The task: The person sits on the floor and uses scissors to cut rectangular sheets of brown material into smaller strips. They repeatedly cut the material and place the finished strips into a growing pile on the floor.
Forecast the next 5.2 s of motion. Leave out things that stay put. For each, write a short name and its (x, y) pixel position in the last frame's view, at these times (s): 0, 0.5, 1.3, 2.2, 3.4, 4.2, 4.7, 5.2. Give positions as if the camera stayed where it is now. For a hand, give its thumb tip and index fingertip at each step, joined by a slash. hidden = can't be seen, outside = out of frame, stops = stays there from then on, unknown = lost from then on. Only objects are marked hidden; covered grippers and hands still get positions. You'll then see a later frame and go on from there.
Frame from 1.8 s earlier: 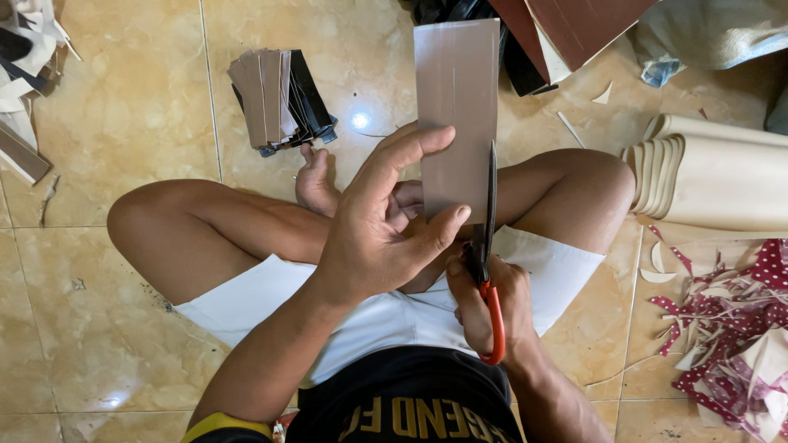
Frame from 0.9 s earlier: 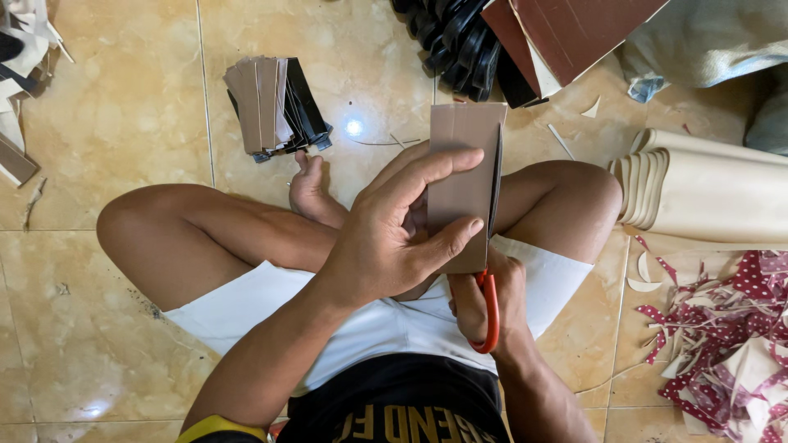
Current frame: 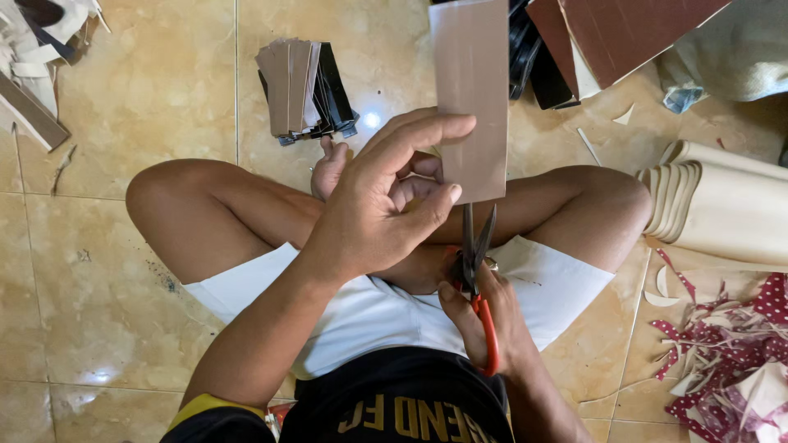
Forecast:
red-handled scissors: (474, 283) (479, 259) (486, 242) (457, 264) (727, 135) (750, 240) (745, 328) (542, 407)
tan rectangular piece of material: (472, 101) (489, 121) (491, 173) (406, 206) hidden hidden hidden hidden
brown lined sheet: (634, 31) (634, 31) (634, 31) (634, 31) (634, 31) (658, 200) (591, 259) (603, 264)
left hand: (452, 195)/(460, 123) (465, 215)/(479, 137) (478, 209)/(481, 136) (414, 197)/(422, 174) (491, 170)/(482, 128) (517, 65)/(577, 88) (541, 271)/(550, 237) (552, 305)/(558, 268)
right hand: (444, 288)/(450, 272) (449, 268)/(455, 262) (462, 257)/(462, 266) (435, 278)/(427, 293) (663, 123)/(672, 120) (667, 271)/(663, 237) (697, 313)/(712, 320) (528, 410)/(521, 407)

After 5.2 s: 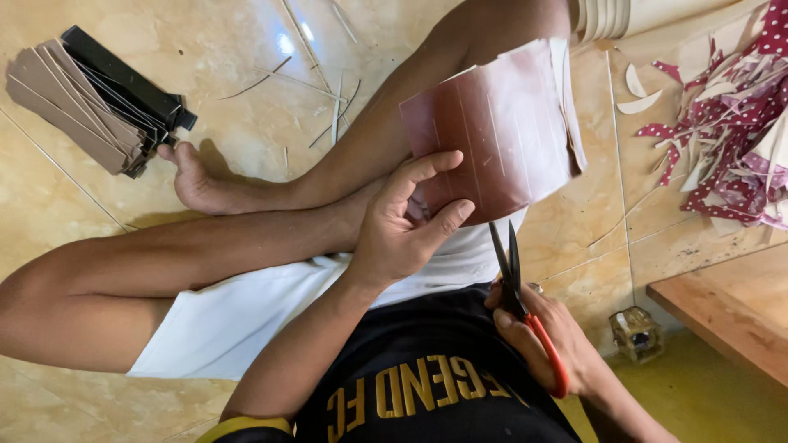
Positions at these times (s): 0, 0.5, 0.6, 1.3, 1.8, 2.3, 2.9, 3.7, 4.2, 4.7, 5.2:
red-handled scissors: (517, 302) (495, 265) (494, 267) (485, 269) (478, 247) (470, 228) (402, 243) (398, 228) (382, 232) (384, 221) (370, 205)
brown lined sheet: (492, 138) (495, 140) (494, 143) (481, 150) (482, 162) (487, 158) (501, 150) stops
brown rectangular strip: hidden hidden hidden hidden hidden hidden (222, 172) (166, 145) (182, 142) (160, 152) (210, 199)
left hand: (468, 208)/(457, 158) (470, 217)/(457, 162) (471, 218)/(457, 165) (453, 195)/(437, 144) (453, 206)/(438, 153) (448, 228)/(438, 176) (314, 193)/(276, 151) (273, 186)/(204, 123) (275, 210)/(162, 117) (273, 219)/(149, 122) (278, 211)/(179, 139)
right hand: (498, 315)/(499, 307) (480, 283)/(480, 277) (480, 285)/(479, 276) (477, 290)/(483, 298) (466, 269)/(466, 273) (464, 255)/(466, 260) (380, 265)/(380, 242) (373, 250)/(378, 253) (356, 261)/(359, 216) (359, 242)/(383, 257) (352, 245)/(359, 241)

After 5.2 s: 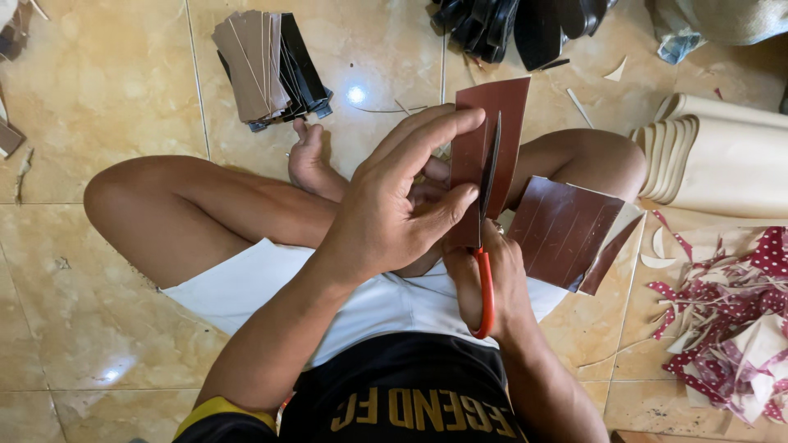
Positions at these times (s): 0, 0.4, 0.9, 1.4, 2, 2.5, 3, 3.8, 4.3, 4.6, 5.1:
red-handled scissors: (481, 228) (473, 233) (451, 238) (473, 263) (640, 273) (661, 291) (540, 329) (531, 324) (530, 305) (528, 305) (531, 296)
brown lined sheet: (566, 236) (566, 236) (566, 236) (566, 236) (567, 245) (565, 211) (574, 221) (568, 227) (566, 244) (562, 244) (580, 240)
brown rectangular strip: (485, 160) (470, 173) (425, 199) (251, 62) (256, 57) stops
left hand: (475, 192)/(474, 120) (469, 178)/(469, 116) (449, 191)/(458, 162) (255, 49)/(247, 37) (455, 218)/(463, 194) (520, 243)/(533, 216) (548, 264)/(556, 221) (544, 274)/(552, 231) (544, 260)/(552, 221) (547, 257)/(552, 216) (530, 277)/(543, 244)
right hand: (454, 251)/(456, 251) (447, 255)/(448, 258) (435, 255)/(436, 278) (455, 277)/(451, 298) (609, 267)/(612, 273) (624, 284)/(629, 279) (526, 341)/(523, 339) (516, 329)/(518, 357) (513, 309)/(510, 325) (511, 313)/(507, 336) (511, 305)/(510, 330)

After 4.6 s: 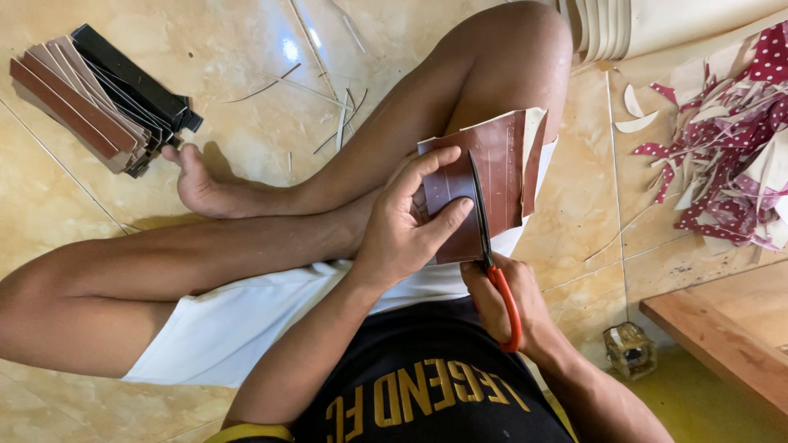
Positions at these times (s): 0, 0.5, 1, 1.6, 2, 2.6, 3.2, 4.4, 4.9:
red-handled scissors: (485, 249) (484, 238) (431, 252) (415, 217) (418, 244) (374, 243) (379, 244) (369, 234) (421, 228)
brown lined sheet: (480, 182) (500, 168) (495, 174) stops
brown rectangular strip: hidden hidden (286, 162) (284, 175) (252, 93) (246, 123) (239, 158) (289, 233) (46, 92)
left hand: (467, 204)/(458, 154) (459, 232)/(462, 189) (351, 187)/(333, 147) (352, 197)/(317, 145) (293, 181)/(235, 116) (286, 218)/(199, 141) (258, 196)/(166, 120) (284, 234)/(297, 172) (48, 93)/(31, 86)
right hand: (468, 266)/(476, 288) (464, 257)/(475, 281) (409, 273)/(409, 257) (392, 236)/(403, 242) (395, 264)/(399, 262) (342, 273)/(353, 220) (356, 265)/(375, 268) (356, 264)/(376, 279) (402, 245)/(415, 265)

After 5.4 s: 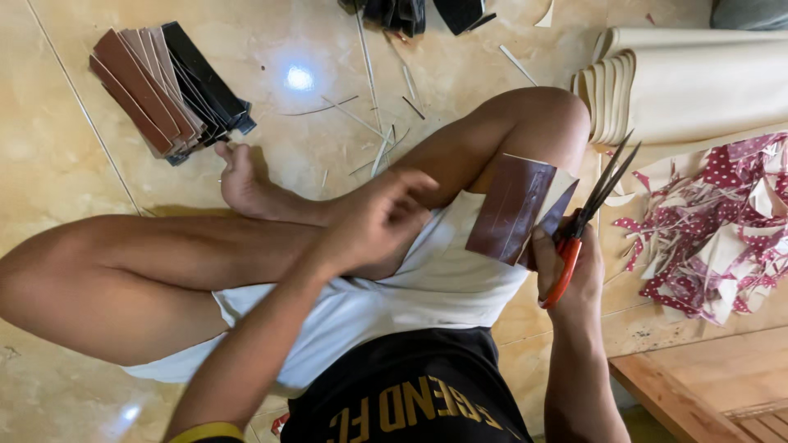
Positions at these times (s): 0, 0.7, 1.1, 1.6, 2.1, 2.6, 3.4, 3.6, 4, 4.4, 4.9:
red-handled scissors: (575, 225) (433, 259) (425, 244) (424, 242) (428, 219) (428, 225) (432, 234) (436, 226) (454, 217) (451, 210) (402, 249)
brown lined sheet: (517, 210) (337, 90) (367, 108) (357, 131) (382, 165) (383, 186) (384, 238) (396, 232) (423, 212) (402, 197) (345, 123)
left hand: (428, 218)/(430, 184) (369, 188)/(327, 112) (396, 206)/(357, 132) (386, 183)/(347, 101) (404, 197)/(363, 117) (392, 189)/(364, 114) (393, 228)/(387, 168) (402, 241)/(399, 179) (412, 271)/(414, 216) (398, 259)/(398, 203) (363, 216)/(331, 138)
right hand: (541, 231)/(548, 235) (412, 279)/(411, 257) (392, 261)/(404, 214) (403, 258)/(414, 269) (392, 242)/(407, 236) (402, 248)/(413, 257) (415, 253)/(411, 241) (410, 256)/(410, 242) (420, 240)/(422, 235) (428, 228)/(421, 245) (376, 272)/(386, 236)

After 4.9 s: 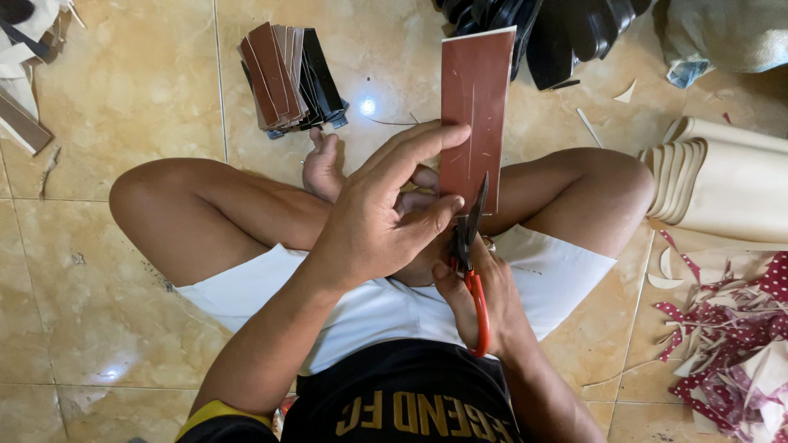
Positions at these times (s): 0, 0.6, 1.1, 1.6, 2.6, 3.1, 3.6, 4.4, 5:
red-handled scissors: (464, 256) (463, 258) (477, 237) (472, 232) (505, 244) (528, 249) (565, 278) (533, 369) (534, 349)
brown lined sheet: (474, 123) (461, 139) (478, 173) (461, 197) (255, 42) hidden hidden hidden hidden
left hand: (458, 205)/(462, 130) (453, 176)/(447, 103) (470, 196)/(467, 123) (467, 194)/(464, 123) (279, 6)/outside unknown
right hand: (438, 267)/(451, 242) (439, 269)/(446, 278) (450, 251)/(449, 260) (446, 246)/(451, 265) (485, 240)/(484, 256) (507, 239)/(501, 241) (546, 276)/(530, 279) (518, 374)/(513, 376) (521, 364)/(515, 369)

